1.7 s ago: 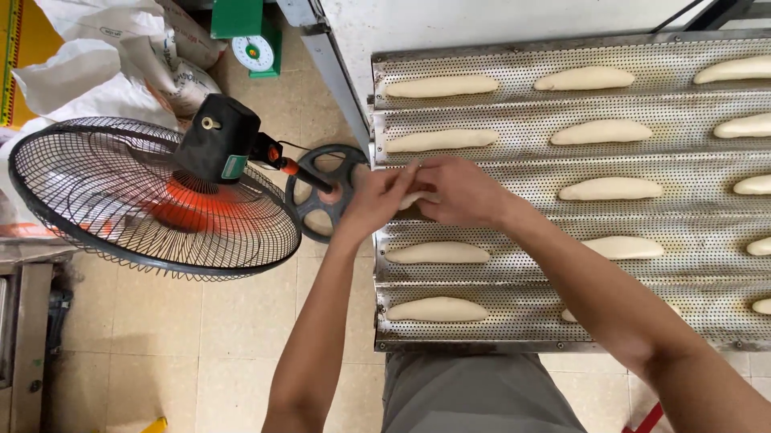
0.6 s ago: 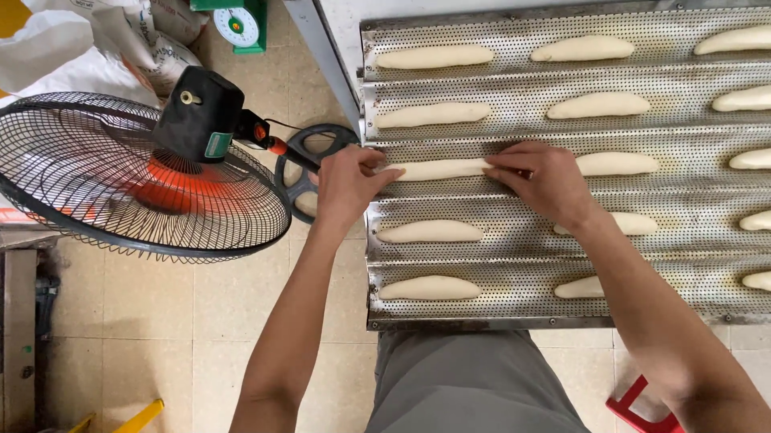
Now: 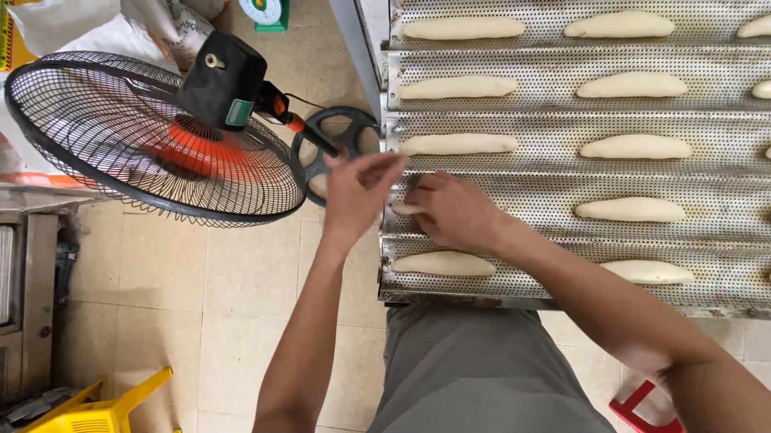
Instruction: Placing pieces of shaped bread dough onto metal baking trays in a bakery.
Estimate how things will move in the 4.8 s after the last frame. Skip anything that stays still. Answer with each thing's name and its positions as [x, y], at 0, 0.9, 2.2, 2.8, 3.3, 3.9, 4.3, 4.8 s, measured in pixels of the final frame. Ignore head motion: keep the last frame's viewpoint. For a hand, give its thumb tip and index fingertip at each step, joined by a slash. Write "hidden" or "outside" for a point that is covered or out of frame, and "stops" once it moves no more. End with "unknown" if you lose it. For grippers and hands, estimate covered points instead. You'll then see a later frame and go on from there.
shaped dough piece: [412, 208] [457, 201] [441, 195] stops
shaped dough piece: [619, 25] [619, 25] [619, 25] [619, 25] [619, 25] [619, 25] [581, 23] [562, 33]
left hand: [400, 165]/[395, 153] [432, 207]/[430, 194] [433, 250]/[424, 240] [416, 236]/[421, 227] [394, 236]/[378, 220] [580, 54]/[570, 59] [545, 9]/[533, 14] [545, 40]/[547, 23]
right hand: [417, 215]/[409, 204] [498, 213]/[493, 189] [450, 270]/[443, 240] [487, 251]/[483, 232] [518, 258]/[514, 240] [613, 53]/[611, 33] [577, 45]/[564, 32] [567, 45]/[566, 46]

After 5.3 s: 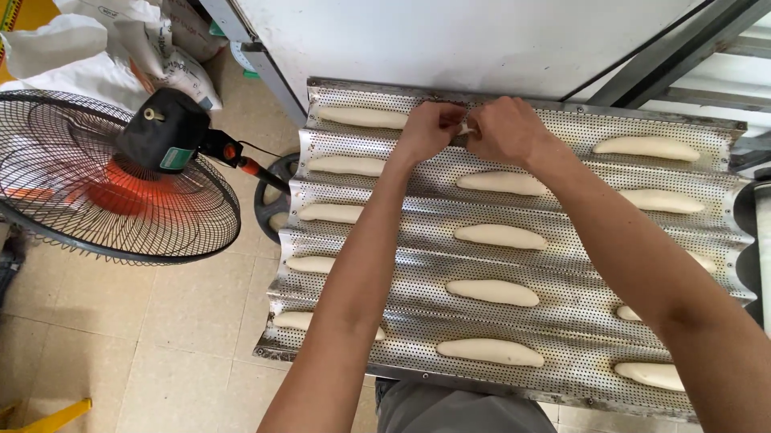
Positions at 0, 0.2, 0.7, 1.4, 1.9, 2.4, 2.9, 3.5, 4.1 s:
shaped dough piece: [465, 125] [468, 127] [489, 133] [503, 127] [479, 131] [514, 125] [538, 131] [554, 126] [554, 126]
shaped dough piece: [501, 183] [501, 183] [501, 183] [501, 183] [501, 183] [501, 183] [501, 183] [486, 175] [499, 171]
left hand: [457, 128]/[464, 112] [458, 129]/[464, 113] [458, 122]/[465, 111] [455, 111]/[456, 103] [460, 108]/[455, 113] [494, 117]/[485, 110] [480, 126]/[477, 119] [482, 127]/[483, 115] [507, 175]/[497, 160]
right hand: [479, 138]/[484, 137] [478, 141]/[467, 126] [512, 130]/[509, 106] [594, 122]/[589, 117] [475, 142]/[464, 134] [515, 142]/[511, 125] [549, 134]/[545, 127] [493, 182]/[488, 166] [522, 191]/[516, 172]

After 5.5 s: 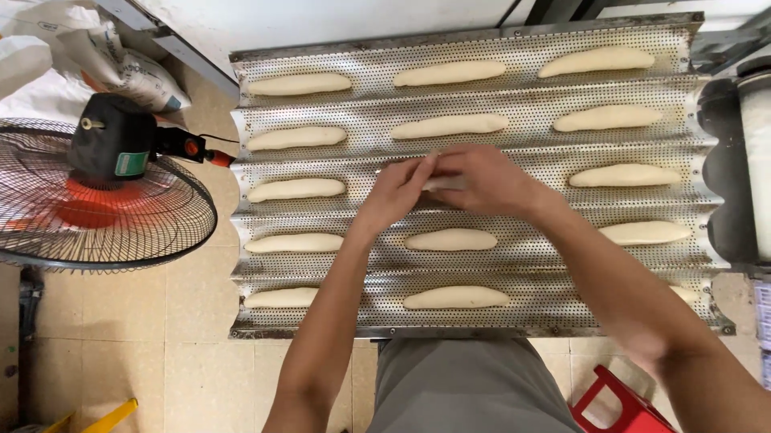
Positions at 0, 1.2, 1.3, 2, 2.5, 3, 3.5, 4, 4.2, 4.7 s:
shaped dough piece: [441, 183] [460, 185] [460, 184] [454, 178] [463, 169] [452, 178] [441, 182] stops
shaped dough piece: [451, 241] [451, 241] [451, 241] [451, 241] [451, 241] [451, 241] [451, 241] [431, 254] [432, 244] [442, 238]
left hand: [434, 161]/[439, 173] [443, 183]/[442, 174] [445, 180]/[442, 172] [444, 178]/[440, 165] [440, 164]/[442, 153] [412, 181]/[407, 169] [385, 200]/[386, 186] [434, 235]/[426, 237] [440, 242]/[435, 223] [410, 237]/[414, 225]
right hand: [436, 196]/[428, 176] [563, 159]/[559, 149] [593, 140]/[580, 150] [490, 163]/[485, 147] [482, 178]/[470, 154] [501, 184]/[502, 167] [466, 215]/[463, 201] [437, 264]/[433, 234] [457, 261]/[451, 232] [478, 247]/[475, 228]

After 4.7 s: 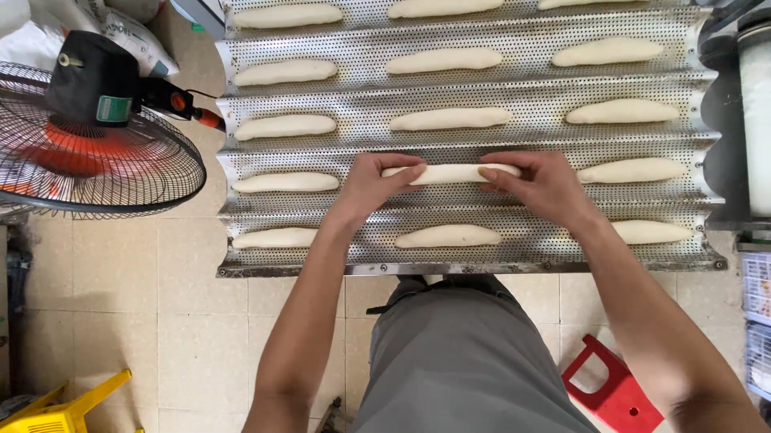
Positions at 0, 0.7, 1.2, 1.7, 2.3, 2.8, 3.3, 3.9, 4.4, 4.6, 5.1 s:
shaped dough piece: [451, 173] [527, 136] stops
shaped dough piece: [448, 237] [448, 237] [456, 226] [452, 226] [516, 198] stops
shaped dough piece: [606, 52] [606, 52] [606, 52] [606, 52] [606, 52] [606, 52] [606, 52] [606, 52] [606, 52] [579, 44] [618, 36]
left hand: [420, 170]/[423, 162] [403, 182]/[398, 168] [441, 212]/[443, 219] [435, 220]/[440, 209] [385, 213]/[371, 200] outside/[539, 2] outside outside outside outside [628, 35]/[608, 26]
right hand: [487, 177]/[483, 162] [483, 199]/[484, 183] [443, 247]/[434, 224] [478, 236]/[470, 207] [506, 219]/[498, 197] outside outside outside [634, 19]/outside [589, 53]/[581, 38] [636, 56]/[625, 30]

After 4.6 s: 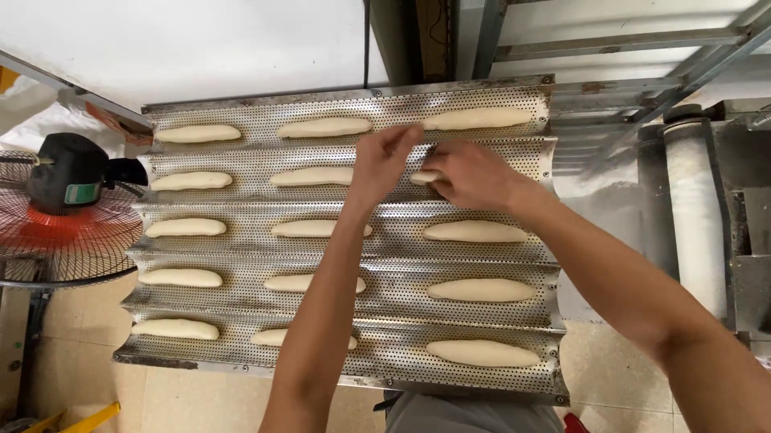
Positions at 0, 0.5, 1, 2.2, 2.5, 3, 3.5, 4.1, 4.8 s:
shaped dough piece: [428, 176] [455, 174] [470, 177] [468, 185] stops
shaped dough piece: [475, 231] [475, 231] [475, 231] [458, 227] [473, 228] [471, 235] [481, 236] stops
shaped dough piece: [482, 290] [482, 290] [482, 290] [482, 290] [482, 290] [482, 290] [447, 299] [493, 283] [487, 296]
left hand: [417, 132]/[419, 127] [457, 177]/[452, 162] [436, 176]/[432, 169] [457, 231]/[460, 215] [446, 228]/[448, 219] [427, 239]/[410, 222] [445, 282]/[448, 271] [475, 289]/[483, 269] [433, 305]/[411, 283]
right hand: [432, 186]/[426, 172] [475, 192]/[468, 166] [515, 183]/[515, 164] [486, 252]/[479, 224] [493, 236]/[493, 218] [521, 245]/[526, 223] [450, 318]/[435, 297] [521, 309]/[510, 275] [540, 318]/[545, 299]

